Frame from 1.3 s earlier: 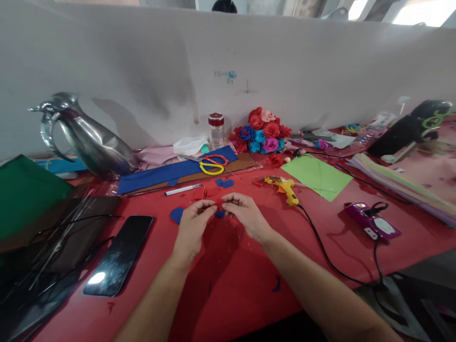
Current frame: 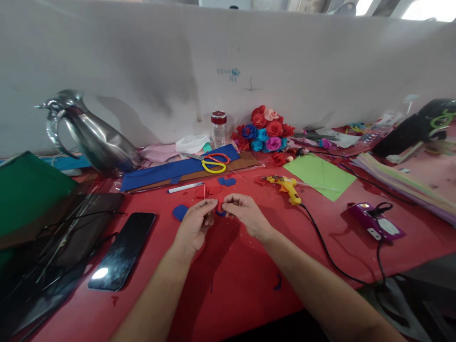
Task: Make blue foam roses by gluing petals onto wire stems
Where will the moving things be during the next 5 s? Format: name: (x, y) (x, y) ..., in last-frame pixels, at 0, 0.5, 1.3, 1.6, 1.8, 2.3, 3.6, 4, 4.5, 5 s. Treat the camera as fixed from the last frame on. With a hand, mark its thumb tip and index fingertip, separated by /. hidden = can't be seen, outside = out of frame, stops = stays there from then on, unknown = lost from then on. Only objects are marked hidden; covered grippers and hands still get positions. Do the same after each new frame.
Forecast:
thin wire stem: (205, 194) (205, 194) (205, 195) (205, 195) (206, 194) (199, 194) hidden hidden hidden (205, 215)
right hand: (222, 206)/(222, 207) (222, 206)/(223, 206) (222, 207)/(222, 208) (222, 206)/(221, 208) (222, 206)/(221, 207) (233, 203)/(233, 205) (148, 239)/(164, 223) (132, 241)/(156, 224) (146, 237)/(147, 228) (206, 222)/(204, 223)

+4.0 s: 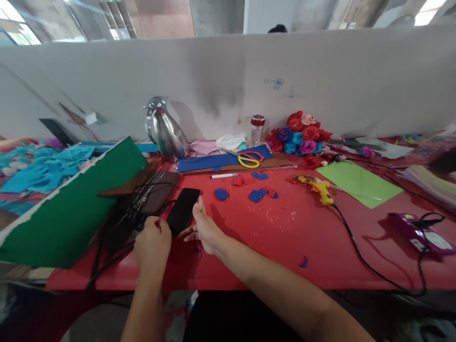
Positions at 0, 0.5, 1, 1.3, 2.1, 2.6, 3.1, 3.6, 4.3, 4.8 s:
yellow hot glue gun: (320, 188) (320, 188) (320, 188) (320, 188) (320, 188) (320, 188) (320, 188) (320, 188) (320, 188) (319, 179)
small red foam petal: hidden hidden hidden (150, 218) (167, 213) (177, 207) (201, 219) (275, 200) (266, 202) (251, 190)
left hand: (161, 221)/(162, 221) (190, 215)/(191, 217) (247, 202)/(250, 207) (159, 216)/(162, 218) (164, 213)/(167, 217) (178, 211)/(180, 210) (198, 221)/(203, 217) (272, 202)/(275, 206) (262, 202)/(268, 202) (250, 191)/(253, 190)
right hand: (192, 201)/(202, 197) (205, 198)/(201, 196) (249, 195)/(244, 198) (208, 200)/(210, 197) (195, 202)/(202, 194) (209, 201)/(207, 193) (209, 216)/(204, 211) (281, 200)/(278, 202) (315, 186)/(312, 185) unknown

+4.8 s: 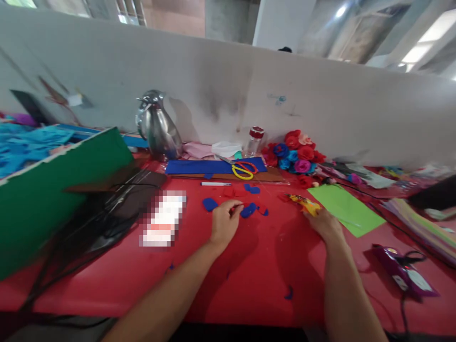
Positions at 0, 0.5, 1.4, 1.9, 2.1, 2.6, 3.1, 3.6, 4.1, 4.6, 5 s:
yellow hot glue gun: (314, 203) (310, 190) (283, 201) (274, 202) (266, 203) (268, 201) (265, 202) (290, 207) (265, 221) (260, 222) (258, 222)
small red foam petal: (242, 205) (243, 208) (247, 214) (250, 214) (250, 215) (251, 212) (249, 213) (235, 216) (235, 219) stops
left hand: (240, 206)/(244, 205) (244, 208)/(243, 210) (251, 215)/(244, 215) (253, 214)/(245, 214) (253, 214)/(245, 214) (253, 213)/(246, 213) (250, 213)/(248, 215) (232, 217)/(235, 218) (231, 216)/(234, 220) stops

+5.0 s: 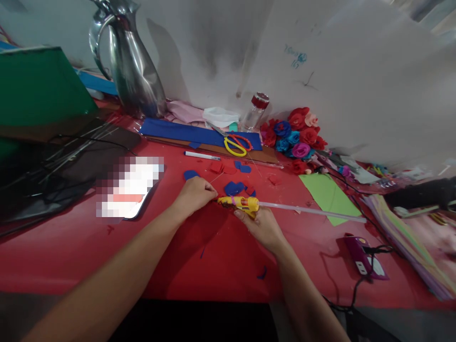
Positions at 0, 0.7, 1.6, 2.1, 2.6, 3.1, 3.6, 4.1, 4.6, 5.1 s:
yellow hot glue gun: (244, 204) (246, 204) (249, 202) (252, 200) (280, 192) (287, 197) stops
thin wire stem: (215, 179) (216, 178) (217, 178) (217, 177) (213, 169) (217, 169) (216, 168) (238, 183) stops
small red foam petal: (217, 199) (218, 198) (219, 197) (219, 196) (225, 190) (228, 190) (241, 180) (247, 175) stops
left hand: (214, 196)/(217, 200) (215, 194)/(218, 199) (216, 193)/(217, 199) (216, 193)/(217, 199) (223, 187)/(220, 189) (224, 189)/(224, 192) (214, 167)/(219, 173) (240, 189)/(238, 199) (238, 188)/(232, 200) (237, 189)/(236, 183)
right hand: (235, 212)/(233, 209) (238, 211)/(237, 213) (241, 209)/(238, 209) (245, 206)/(245, 215) (277, 190)/(275, 202) (236, 188)/(232, 189) (244, 178)/(241, 178) (251, 174)/(250, 174) stops

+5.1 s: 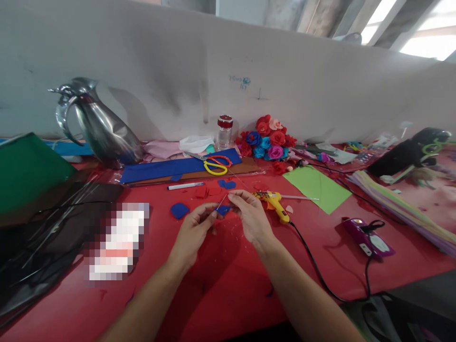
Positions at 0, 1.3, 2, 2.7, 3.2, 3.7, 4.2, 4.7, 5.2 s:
left hand: (219, 212)/(220, 206) (214, 210)/(217, 202) (215, 212)/(217, 203) (214, 211)/(217, 207) (210, 206)/(211, 208) (214, 209)/(216, 213) (216, 211)/(217, 215) (213, 209)/(214, 212) (214, 210)/(217, 203)

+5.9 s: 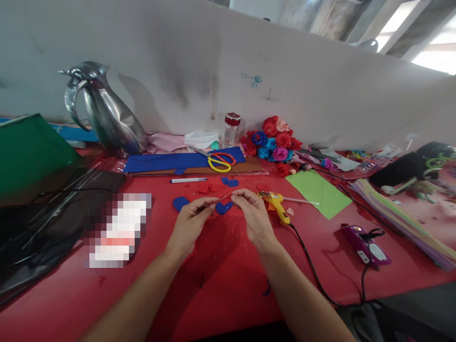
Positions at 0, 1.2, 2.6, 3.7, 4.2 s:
left hand: (217, 206)/(220, 199) (216, 203)/(218, 204) (224, 208)/(221, 209) stops
right hand: (232, 196)/(232, 197) (232, 197)/(231, 198) (230, 199)/(230, 199) (227, 203)/(227, 205) (227, 203)/(226, 204)

